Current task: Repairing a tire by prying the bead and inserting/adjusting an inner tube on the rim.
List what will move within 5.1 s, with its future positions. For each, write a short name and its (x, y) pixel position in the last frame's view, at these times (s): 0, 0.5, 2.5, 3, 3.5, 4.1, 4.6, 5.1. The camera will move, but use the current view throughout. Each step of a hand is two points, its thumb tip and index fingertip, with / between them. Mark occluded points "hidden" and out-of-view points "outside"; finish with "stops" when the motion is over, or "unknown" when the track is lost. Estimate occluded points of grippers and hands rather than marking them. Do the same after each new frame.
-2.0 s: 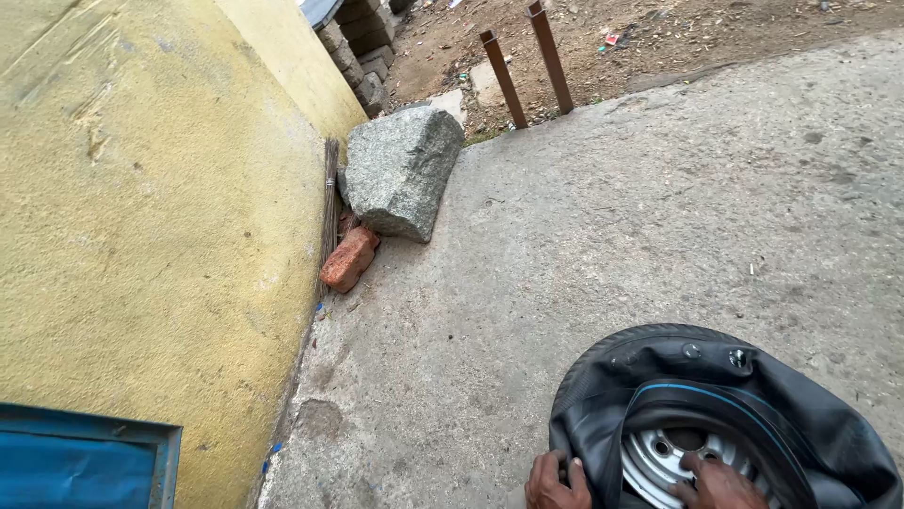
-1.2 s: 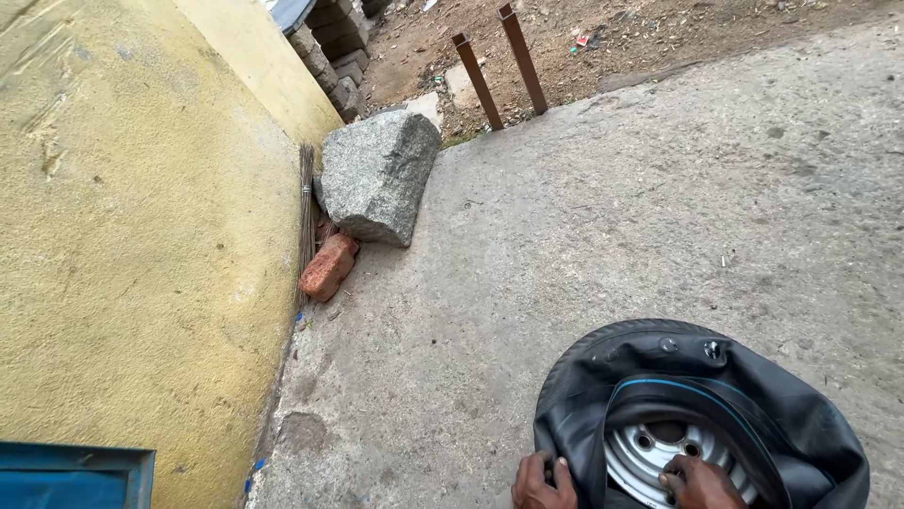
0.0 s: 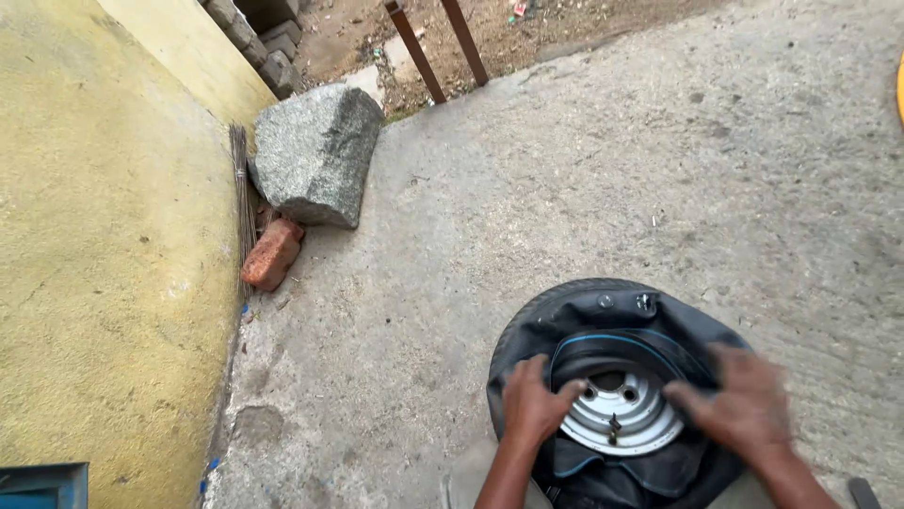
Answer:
black inner tube with blue stripe: (621, 385) (619, 382) (612, 369) stops
dark metal tire lever: hidden hidden hidden outside (826, 455) outside outside hidden
left hand: (575, 376)/(539, 355) (536, 363)/(497, 342) unknown
right hand: (670, 385)/(714, 346) (699, 386)/(740, 331) outside outside (819, 492)/(805, 483) outside outside (737, 387)/(775, 356)

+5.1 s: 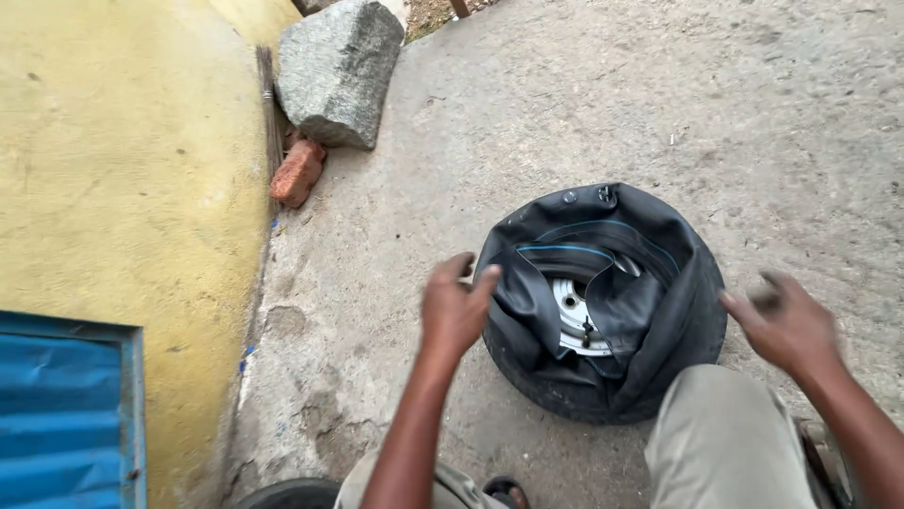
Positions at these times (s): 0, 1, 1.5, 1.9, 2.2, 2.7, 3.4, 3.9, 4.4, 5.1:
black inner tube with blue stripe: (600, 290) (594, 299) (606, 294) (611, 287) (615, 282) (616, 297) (619, 282) stops
left hand: (494, 270)/(469, 258) (614, 268)/(621, 266) (660, 276)/(659, 271) (672, 288)/(664, 282) (687, 290)/(684, 273) (689, 283)/(664, 276) (498, 247)/(475, 244) (500, 251)/(493, 259) (511, 272)/(513, 273) (513, 273)/(522, 268)
right hand: (722, 305)/(771, 279) (691, 324)/(698, 316) (720, 285)/(743, 285) (720, 282)/(745, 286) (710, 273)/(734, 274) (710, 278)/(756, 269) (669, 296)/(676, 267) (538, 315)/(540, 289) (536, 296)/(537, 274) (536, 285)/(536, 270)

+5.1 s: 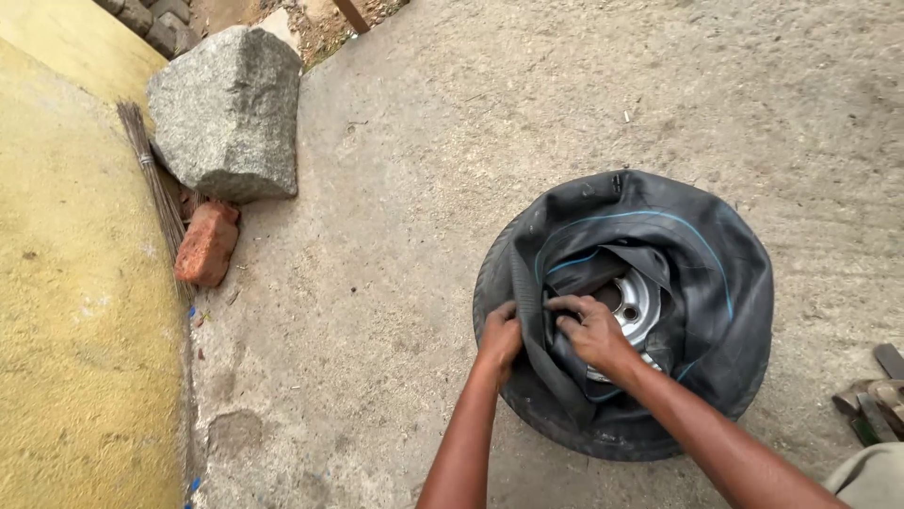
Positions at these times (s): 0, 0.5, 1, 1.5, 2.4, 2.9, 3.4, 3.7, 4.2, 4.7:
black inner tube with blue stripe: (643, 294) (665, 304) (648, 299) (654, 296) (645, 296) (645, 301) (647, 292) (649, 293) (628, 303) (622, 290)
left hand: (527, 310)/(533, 301) (564, 318)/(545, 289) (515, 309)/(506, 317) (522, 311)/(526, 292) (518, 311)/(524, 291) (528, 319)/(539, 295) (519, 294)/(524, 277) (523, 290)/(520, 276) (507, 279)/(492, 266) (536, 291)/(518, 276)
right hand: (559, 318)/(552, 300) (554, 314)/(553, 297) (588, 304)/(590, 298) (578, 332)/(580, 305) (594, 318)/(586, 304) (582, 298)/(591, 283) (602, 320)/(602, 301) (594, 315)/(597, 298) (599, 302)/(582, 289) (566, 291)/(583, 288)

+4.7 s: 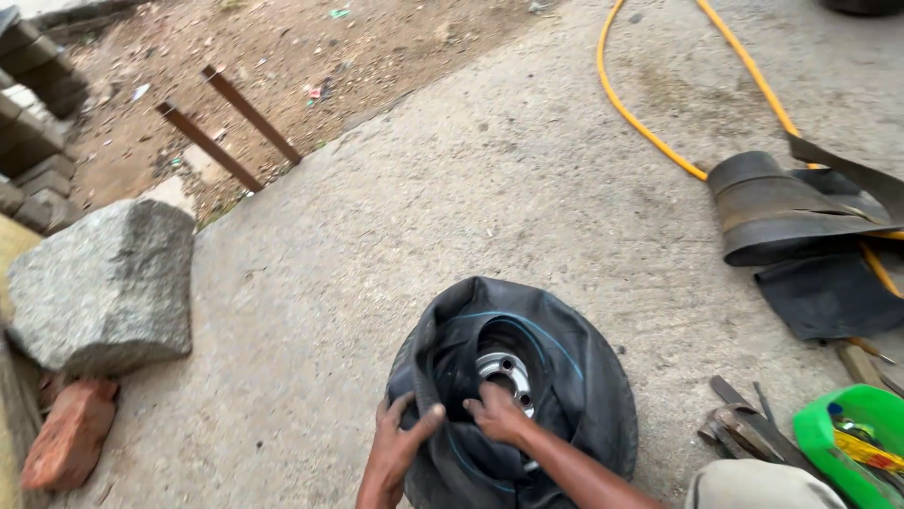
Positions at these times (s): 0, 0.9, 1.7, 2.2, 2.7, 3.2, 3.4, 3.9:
left hand: (434, 406)/(418, 395) (433, 424)/(424, 413) (426, 425)/(425, 415) (425, 429)/(425, 414) (426, 429)/(425, 413) (426, 427)/(423, 409) (429, 425)/(424, 407) (434, 431)/(412, 418)
right hand: (466, 401)/(481, 395) (456, 398)/(464, 404) (465, 420)/(480, 388) (467, 415)/(480, 426) (470, 416)/(466, 415) (458, 426)/(461, 383) (446, 437)/(434, 377) (448, 439)/(429, 379)

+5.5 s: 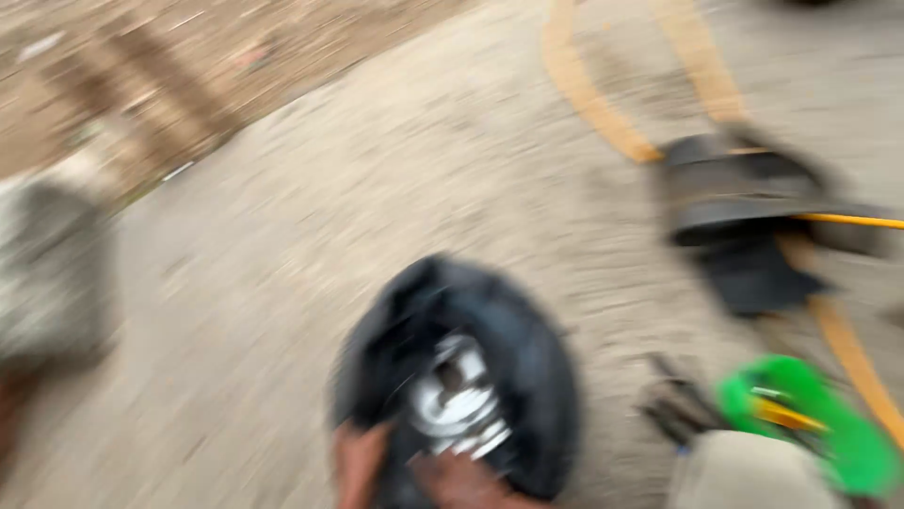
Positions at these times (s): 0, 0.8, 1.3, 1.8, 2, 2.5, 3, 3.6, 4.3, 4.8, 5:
black inner tube with blue stripe: (459, 382) (453, 364) (450, 353) (472, 377) (476, 373) (475, 365) (479, 362) (484, 363) (480, 359) stops

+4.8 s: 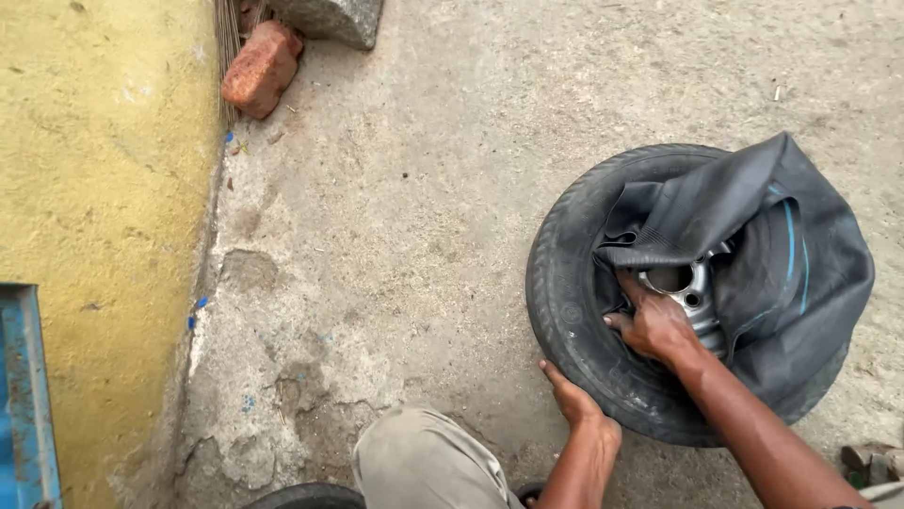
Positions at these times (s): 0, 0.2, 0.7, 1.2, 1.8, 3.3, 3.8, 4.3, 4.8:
black inner tube with blue stripe: (746, 262) (744, 263) (730, 256) (738, 247) (724, 252) (717, 234) (728, 235) (727, 239) (724, 252)
black tire on silver rim: (685, 294) (682, 290) (675, 291) (681, 278) (674, 285) (676, 275) (685, 278) (683, 283) (682, 292)
left hand: (539, 361)/(570, 355) (537, 360)/(568, 353) (533, 361)/(566, 344) (537, 364)/(571, 349) (534, 360)/(567, 342) (556, 377)/(593, 352) (557, 377)/(592, 349) (555, 382)/(592, 359) (555, 382)/(591, 351)
right hand: (606, 318)/(621, 261) (603, 316)/(616, 263) (613, 320)/(620, 270) (638, 341)/(642, 322) (645, 349)/(620, 330) (653, 341)/(643, 327) (656, 340)/(649, 336) (677, 352)/(663, 332) (629, 352)/(660, 360)

